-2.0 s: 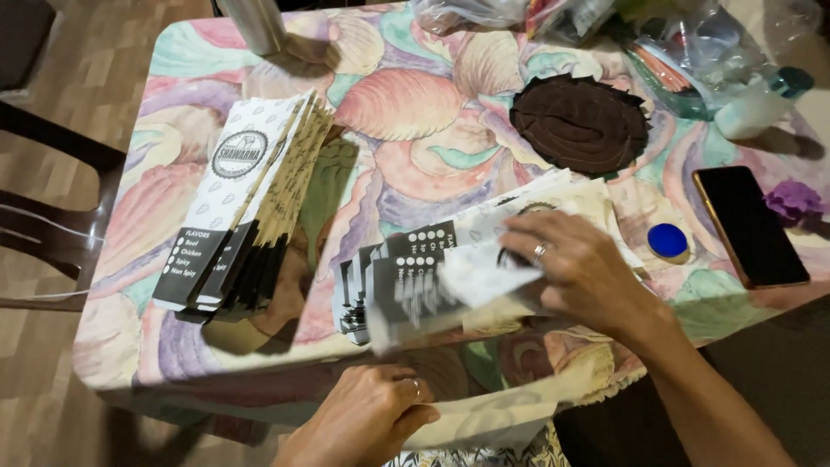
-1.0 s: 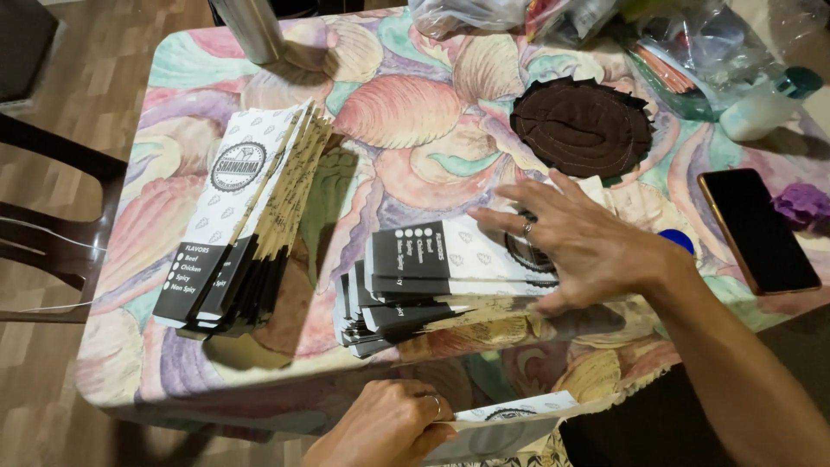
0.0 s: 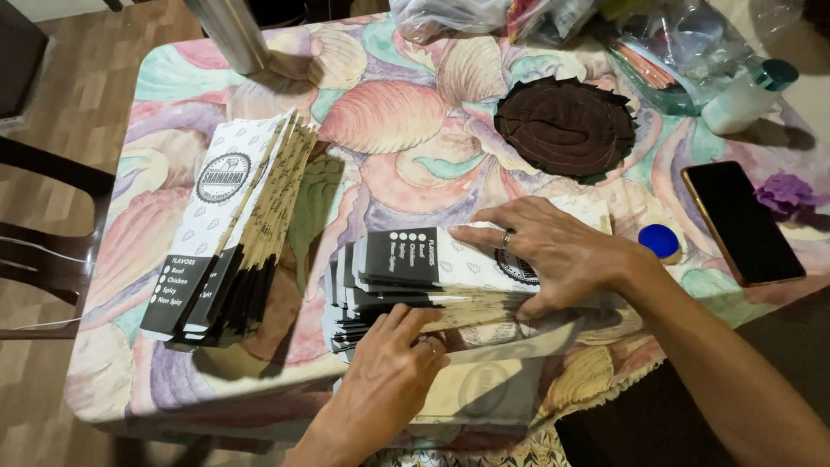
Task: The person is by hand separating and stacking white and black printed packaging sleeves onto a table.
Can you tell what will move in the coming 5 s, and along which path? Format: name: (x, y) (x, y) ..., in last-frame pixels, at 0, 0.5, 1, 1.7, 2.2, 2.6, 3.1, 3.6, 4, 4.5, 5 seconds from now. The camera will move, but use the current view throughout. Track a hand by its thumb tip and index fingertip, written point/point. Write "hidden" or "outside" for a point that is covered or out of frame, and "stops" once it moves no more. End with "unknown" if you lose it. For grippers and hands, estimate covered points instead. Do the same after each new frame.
white and black printed sleeve: (480, 257) (487, 256) (486, 260) (498, 264) (498, 264) hidden hidden hidden hidden hidden hidden
white and black printed sleeve: hidden hidden hidden hidden (504, 406) (525, 259) (485, 244) (484, 247) (484, 247) hidden hidden
white and black printed sleeve: hidden hidden hidden hidden hidden hidden hidden hidden (512, 371) (497, 250) (480, 255)
white and black printed sleeve: (454, 389) (468, 362) (447, 378) (489, 410) (514, 427) (565, 457) (546, 447) (526, 383) (528, 396) (555, 440) (584, 312)
left hand: (447, 357)/(433, 351) (434, 349)/(436, 349) (432, 355)/(432, 346) (482, 413)/(453, 397) (495, 395)/(476, 402) (488, 207)/(478, 222) (493, 283)/(458, 284) (504, 381)/(475, 386) (493, 350)/(493, 363) (475, 201)/(466, 206) (447, 243)/(443, 256)
right hand: (517, 322)/(452, 232) (469, 291)/(457, 228) (544, 286)/(540, 215) (513, 437)/(517, 396) (555, 424)/(541, 413) outside/(550, 464) (576, 454)/(577, 444) (536, 390)/(546, 369) (548, 423)/(560, 403) (568, 459)/(575, 463) (614, 317)/(601, 288)

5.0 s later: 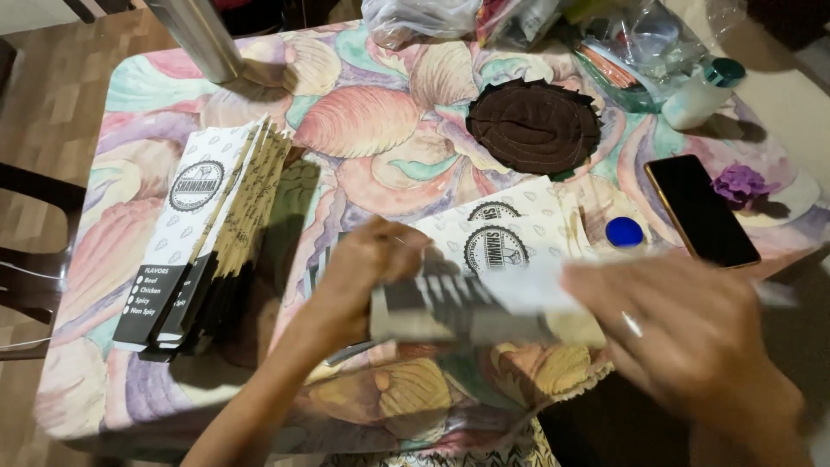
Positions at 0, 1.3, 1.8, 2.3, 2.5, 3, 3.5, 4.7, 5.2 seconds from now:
white and black printed sleeve: (545, 301) (456, 263) (470, 259) (470, 259) (470, 259) (470, 259) (470, 259) hidden hidden
bunch of white and black printed sleeves: (180, 228) (180, 228) (180, 228) (169, 222) (160, 193) (483, 314) (507, 334) outside (575, 406)
left hand: (420, 242)/(419, 255) (465, 314)/(445, 231) (270, 254)/(258, 176) (186, 237)/(132, 205) (174, 229)/(146, 205) (455, 349)/(442, 343) (461, 366)/(446, 355) (449, 241)/(456, 240) (538, 399)/(509, 380)
right hand: (577, 305)/(563, 278) (473, 308)/(450, 235) (518, 303)/(513, 220) (559, 306)/(543, 232) (575, 300)/(565, 229) (577, 345)/(611, 234) (594, 347)/(646, 290) outside/(725, 449) (669, 386)/(663, 372)

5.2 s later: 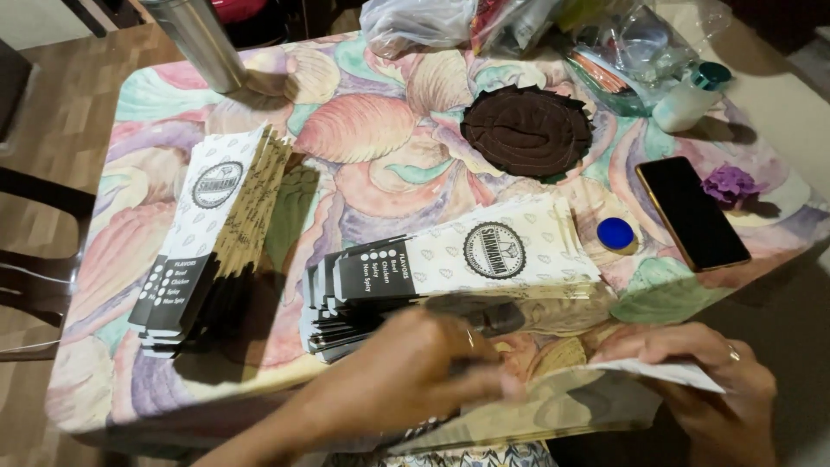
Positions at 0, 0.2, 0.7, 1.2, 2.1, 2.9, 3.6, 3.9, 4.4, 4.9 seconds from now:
bunch of white and black printed sleeves: (558, 396) (543, 378) (535, 368) (528, 385) hidden (512, 397) (524, 419) (579, 447) (511, 379) (509, 381)
white and black printed sleeve: hidden hidden hidden hidden (477, 239) (458, 247) (458, 247) hidden hidden hidden
white and black printed sleeve: hidden hidden hidden hidden hidden hidden (474, 341) (469, 234) (450, 250) (450, 250)
left hand: (516, 384)/(492, 370) (494, 389)/(479, 394) (492, 384)/(482, 378) (508, 410)/(492, 398) (449, 225)/(451, 230) (492, 390)/(478, 390) (462, 308)/(464, 312) (426, 215)/(431, 212) (491, 336)/(483, 310) (501, 385)/(475, 384)
right hand: (644, 373)/(640, 361) (609, 359)/(622, 341) (613, 377)/(664, 305) (531, 429)/(546, 378) unknown

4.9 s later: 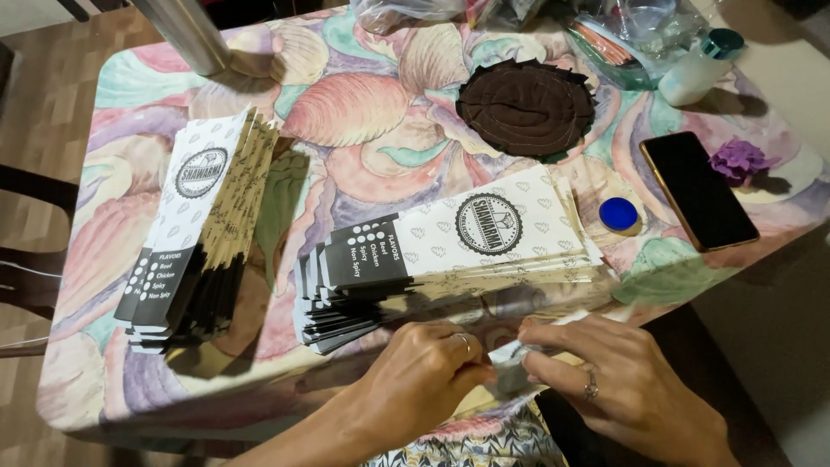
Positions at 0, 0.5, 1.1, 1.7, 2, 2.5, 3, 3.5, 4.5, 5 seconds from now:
bunch of white and black printed sleeves: (506, 370) (504, 369) (518, 434) (508, 371) (512, 369) (491, 403) (496, 372) (508, 362) (519, 406) (512, 360)
left hand: (499, 373)/(472, 372) (472, 312)/(470, 328) (436, 238)/(436, 241) (476, 360)/(467, 386) (503, 382)/(483, 384) (440, 174)/(436, 184) (497, 326)/(472, 309) (501, 385)/(479, 378) (460, 239)/(440, 251) (495, 354)/(482, 369)
right hand: (549, 372)/(530, 362) (544, 391)/(532, 366) (549, 423)/(553, 415) (537, 372)/(518, 349) (529, 376)/(519, 348) outside/(541, 427) (561, 392)/(537, 379) (534, 380)/(536, 368) (558, 411)/(553, 399) (542, 353)/(533, 336)

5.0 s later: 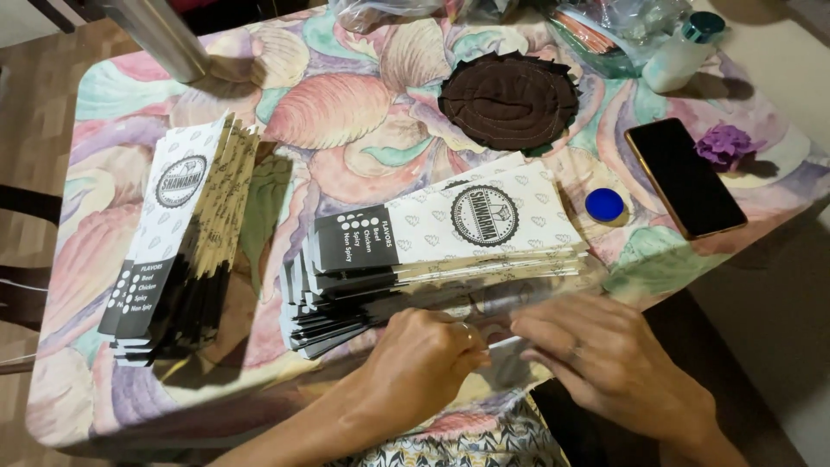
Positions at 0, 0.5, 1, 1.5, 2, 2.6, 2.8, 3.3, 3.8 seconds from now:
bunch of white and black printed sleeves: (499, 357) (505, 361) (490, 389) (494, 374) (511, 376) (511, 405) (492, 390) (496, 402) (494, 345)
white and black printed sleeve: hidden hidden (452, 229) (427, 214) (427, 214) (427, 214) hidden hidden hidden
white and black printed sleeve: hidden hidden hidden hidden hidden (466, 283) (441, 219) (420, 214) (412, 211)
left hand: (483, 352)/(471, 367) (503, 383)/(479, 374) (428, 163)/(426, 166) (443, 280)/(438, 284) (506, 403)/(484, 395) (451, 236)/(459, 247) (428, 150)/(418, 159) (436, 238)/(412, 231) (473, 341)/(457, 359)
right hand: (529, 349)/(517, 333) (527, 363)/(520, 341) (567, 434)/(543, 415) (556, 444)/(533, 388) (548, 411)/(542, 385) (591, 451)/(574, 415) outside/(579, 450) (579, 392)/(542, 387) (528, 353)/(508, 331)

